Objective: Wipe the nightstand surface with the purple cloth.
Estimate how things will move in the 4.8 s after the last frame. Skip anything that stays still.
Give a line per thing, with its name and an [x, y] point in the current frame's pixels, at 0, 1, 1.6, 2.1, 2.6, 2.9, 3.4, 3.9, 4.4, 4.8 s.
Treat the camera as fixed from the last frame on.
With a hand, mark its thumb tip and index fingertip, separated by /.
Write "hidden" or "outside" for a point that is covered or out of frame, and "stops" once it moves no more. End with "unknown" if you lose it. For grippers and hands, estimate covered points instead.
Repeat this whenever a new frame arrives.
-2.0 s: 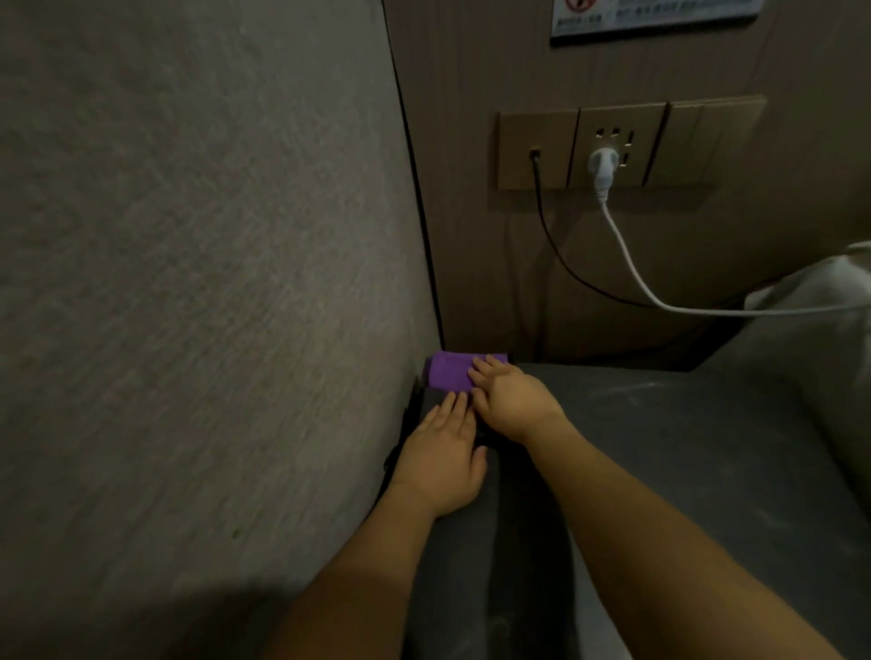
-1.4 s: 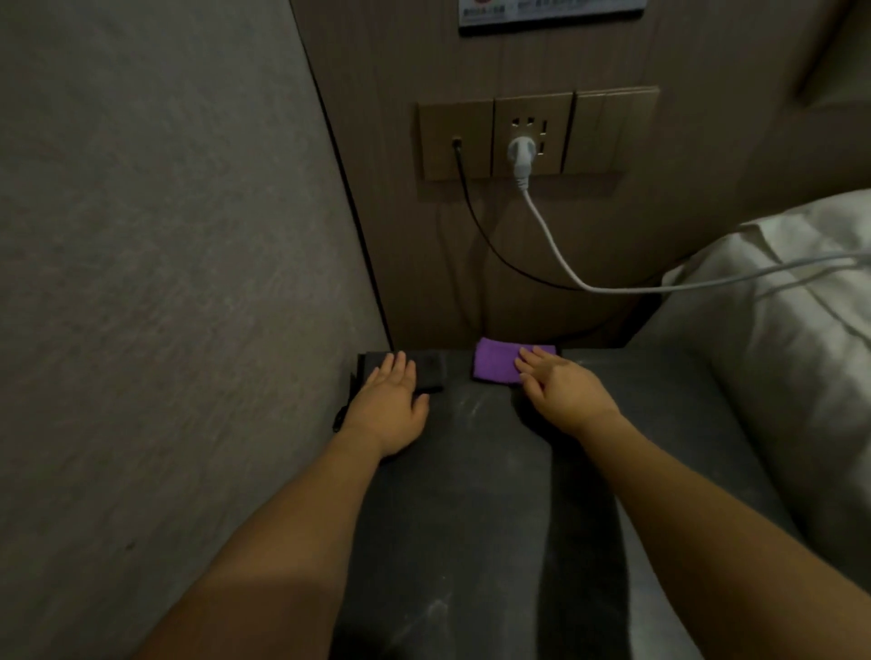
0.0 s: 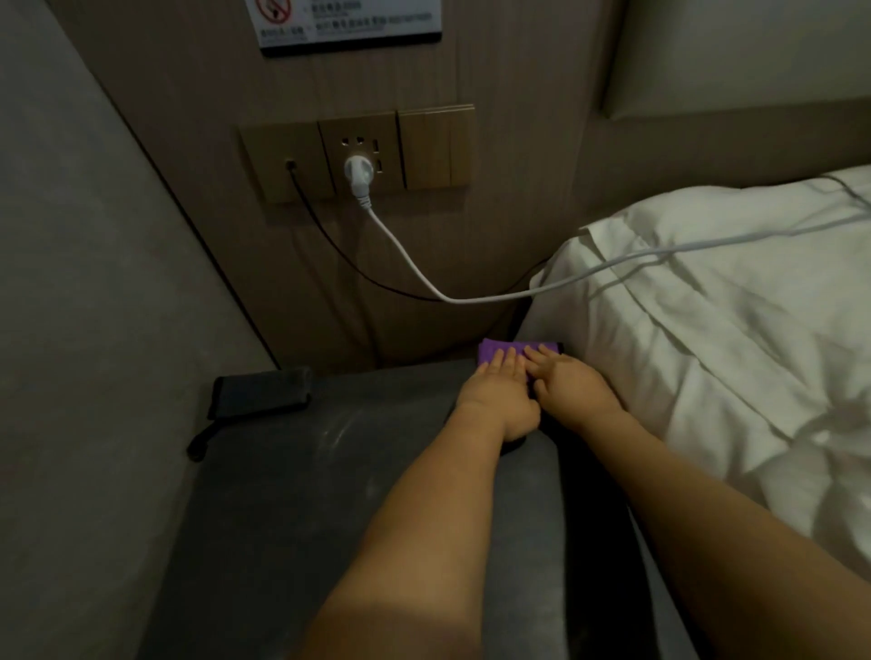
purple folded cloth: [519, 354] [462, 384] [356, 407] [251, 434] [237, 456] [309, 443] [479, 403] [508, 351] [520, 350] [535, 373]
left hand: [530, 393]/[517, 349] [464, 433]/[460, 380] [356, 465]/[355, 405] [252, 491]/[250, 430] [245, 515]/[240, 451] [316, 495]/[312, 436] [492, 447]/[479, 397] [522, 387]/[506, 347] [534, 387]/[520, 346] [544, 419]/[532, 371]
right hand: [532, 377]/[518, 349] [464, 414]/[461, 379] [352, 442]/[355, 404] [249, 473]/[254, 432] [237, 496]/[239, 450] [315, 481]/[309, 434] [489, 434]/[476, 393] [523, 376]/[507, 344] [536, 377]/[521, 347] [547, 414]/[530, 376]

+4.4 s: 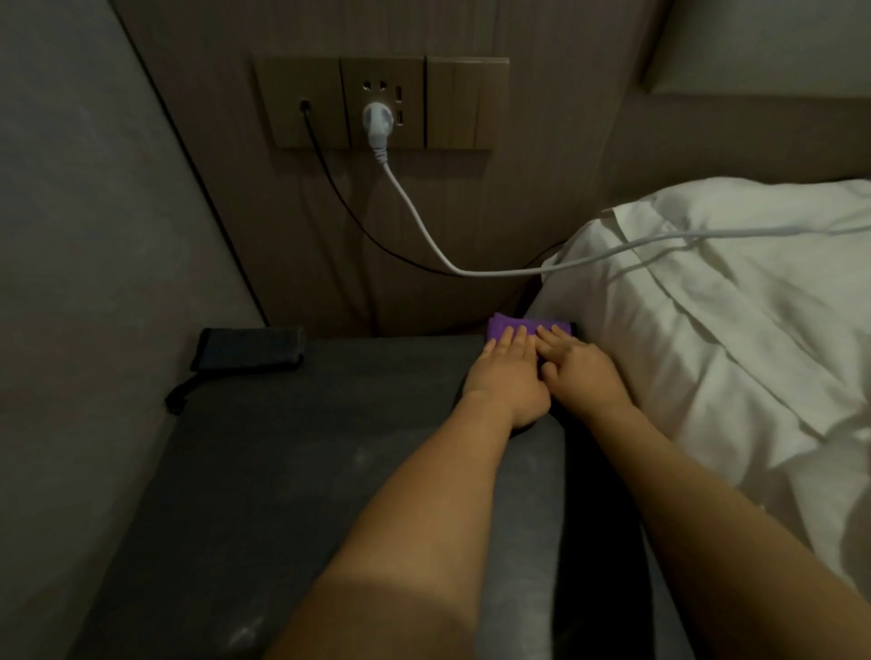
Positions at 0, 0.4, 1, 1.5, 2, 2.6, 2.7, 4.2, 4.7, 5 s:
purple folded cloth: [528, 329] [542, 353] [540, 414] [347, 419] [198, 431] [186, 464] [198, 467] [582, 467] [456, 480] [306, 494]
left hand: [539, 369]/[528, 327] [548, 401]/[538, 352] [538, 478]/[534, 411] [344, 485]/[348, 416] [193, 503]/[198, 427] [188, 543]/[188, 457] [199, 546]/[199, 460] [591, 533]/[572, 459] [454, 551]/[451, 472] [300, 565]/[307, 484]
right hand: [542, 359]/[528, 327] [553, 396]/[536, 358] [536, 457]/[535, 412] [335, 468]/[346, 417] [186, 476]/[205, 426] [188, 510]/[199, 455] [199, 511]/[208, 457] [593, 521]/[575, 458] [452, 527]/[455, 472] [296, 543]/[312, 485]

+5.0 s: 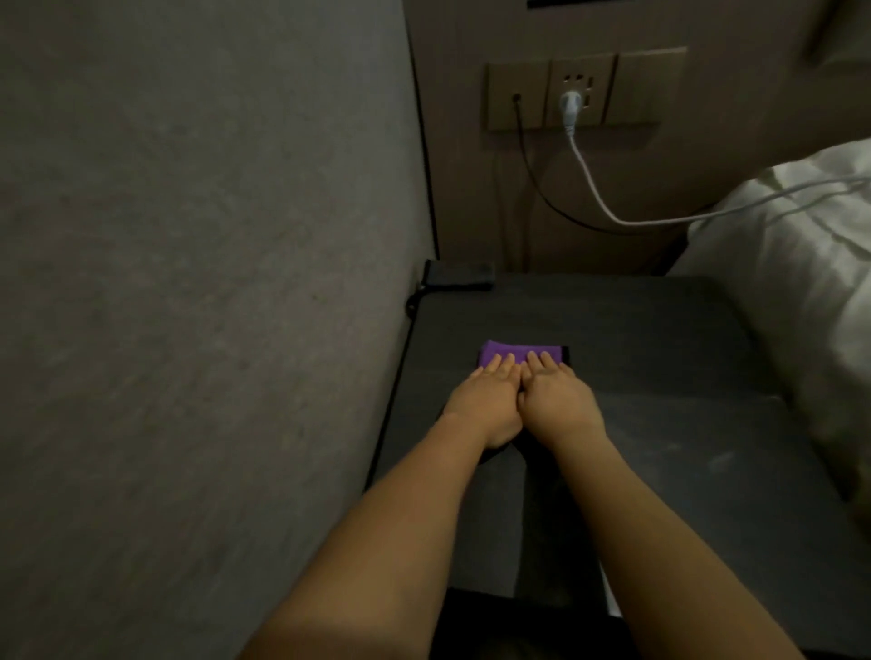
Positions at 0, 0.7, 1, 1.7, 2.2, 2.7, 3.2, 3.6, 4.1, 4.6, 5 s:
purple folded cloth: [521, 355] [437, 358] [431, 378] [619, 379] [749, 373] [763, 400] [584, 391] [438, 384] [427, 403] [491, 421] [623, 419]
left hand: [522, 394]/[518, 352] [438, 400]/[434, 356] [434, 426]/[428, 376] [629, 426]/[614, 375] [761, 413]/[741, 370] [769, 445]/[751, 396] [577, 439]/[577, 387] [433, 429]/[435, 379] [423, 453]/[424, 401] [487, 467]/[484, 416] [625, 465]/[614, 412]
right hand: [518, 381]/[519, 356] [438, 384]/[436, 358] [433, 407]/[431, 376] [624, 407]/[612, 377] [763, 396]/[740, 374] [777, 430]/[753, 400] [583, 419]/[577, 391] [434, 411]/[435, 384] [425, 436]/[425, 401] [493, 461]/[483, 416] [634, 458]/[613, 412]

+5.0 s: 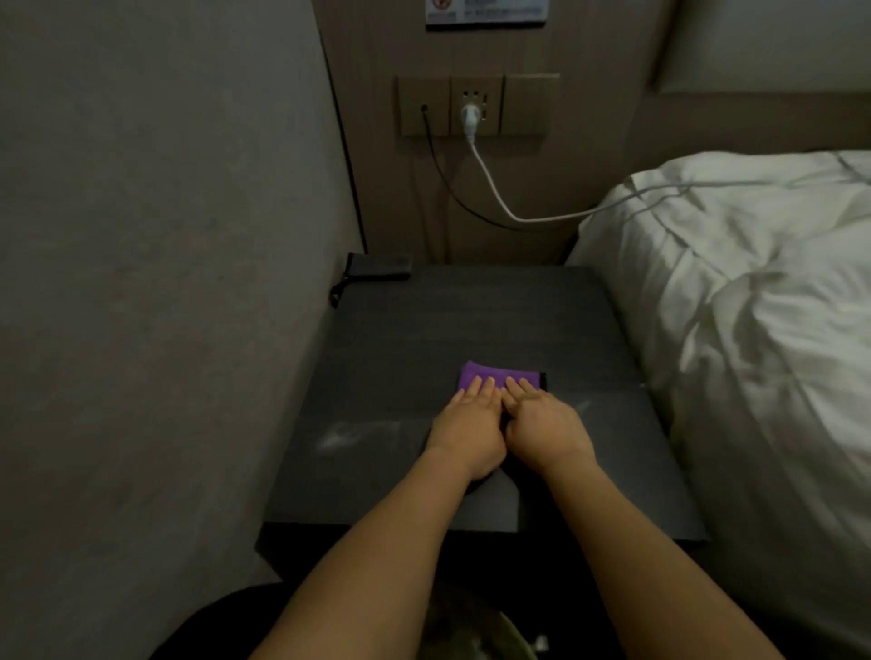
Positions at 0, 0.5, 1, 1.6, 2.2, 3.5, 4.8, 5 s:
purple folded cloth: [501, 380] [610, 359] [618, 386] [548, 405] [365, 397] [439, 430] [626, 416] [627, 432]
left hand: [500, 416]/[496, 375] [614, 395]/[604, 357] [623, 427]/[613, 383] [544, 446]/[544, 401] [361, 436]/[365, 392] [434, 478]/[438, 424] [624, 471]/[620, 411] [623, 487]/[621, 425]
right hand: [507, 410]/[495, 376] [623, 390]/[607, 371] [623, 423]/[612, 390] [550, 452]/[546, 410] [354, 432]/[367, 397] [441, 468]/[438, 425] [648, 482]/[642, 479] [633, 465]/[626, 432]

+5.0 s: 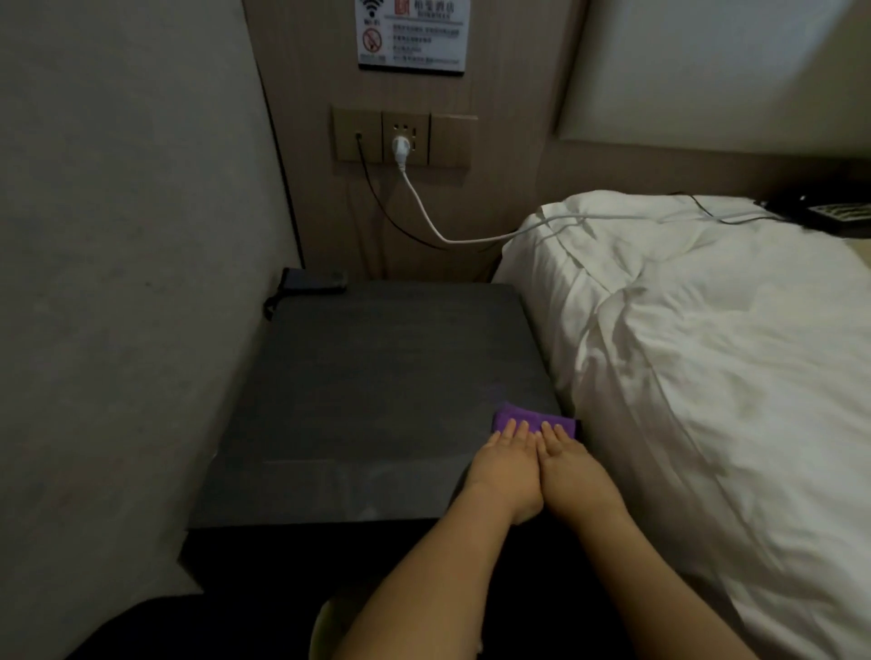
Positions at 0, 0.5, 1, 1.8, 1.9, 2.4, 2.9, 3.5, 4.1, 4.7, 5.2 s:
purple folded cloth: [535, 423] [394, 430] [241, 424] [294, 454] [329, 451] [520, 423] [544, 413] [549, 451] [509, 377] [523, 385] [474, 456]
left hand: [531, 471]/[531, 419] [388, 480]/[393, 425] [244, 481]/[245, 420] [296, 509]/[295, 449] [332, 501]/[331, 444] [521, 468]/[515, 418] [538, 459]/[541, 409] [541, 508]/[547, 447] [507, 415]/[506, 374] [521, 428]/[520, 385] [461, 513]/[467, 451]
right hand: [538, 450]/[536, 425] [388, 468]/[391, 429] [242, 450]/[245, 419] [299, 486]/[295, 448] [332, 484]/[327, 444] [522, 457]/[515, 419] [544, 444]/[541, 412] [546, 488]/[545, 447] [508, 404]/[506, 376] [526, 411]/[520, 386] [474, 496]/[472, 455]

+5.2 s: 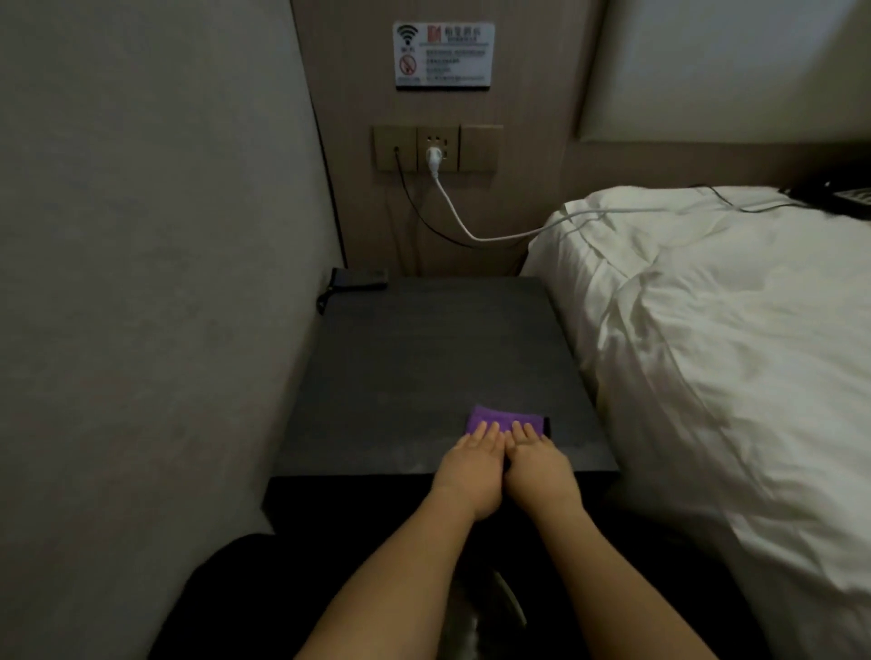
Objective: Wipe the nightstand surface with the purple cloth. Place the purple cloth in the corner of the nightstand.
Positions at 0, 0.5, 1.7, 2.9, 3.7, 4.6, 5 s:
purple folded cloth: [506, 422] [368, 428] [415, 448] [504, 380] [365, 319] [349, 299] [360, 284]
dark gray folded cloth: [359, 279] [359, 279] [359, 279] [359, 279] [359, 279] [379, 274] [424, 278]
left hand: [496, 469]/[500, 419] [359, 471]/[362, 425] [415, 504]/[414, 444] [505, 432]/[501, 381] [366, 347]/[362, 318] [359, 315]/[353, 292] [362, 298]/[356, 279]
right hand: [508, 454]/[505, 422] [368, 458]/[368, 426] [426, 479]/[413, 442] [509, 398]/[501, 378] [363, 338]/[362, 318] [361, 286]/[377, 273] [412, 291]/[419, 280]

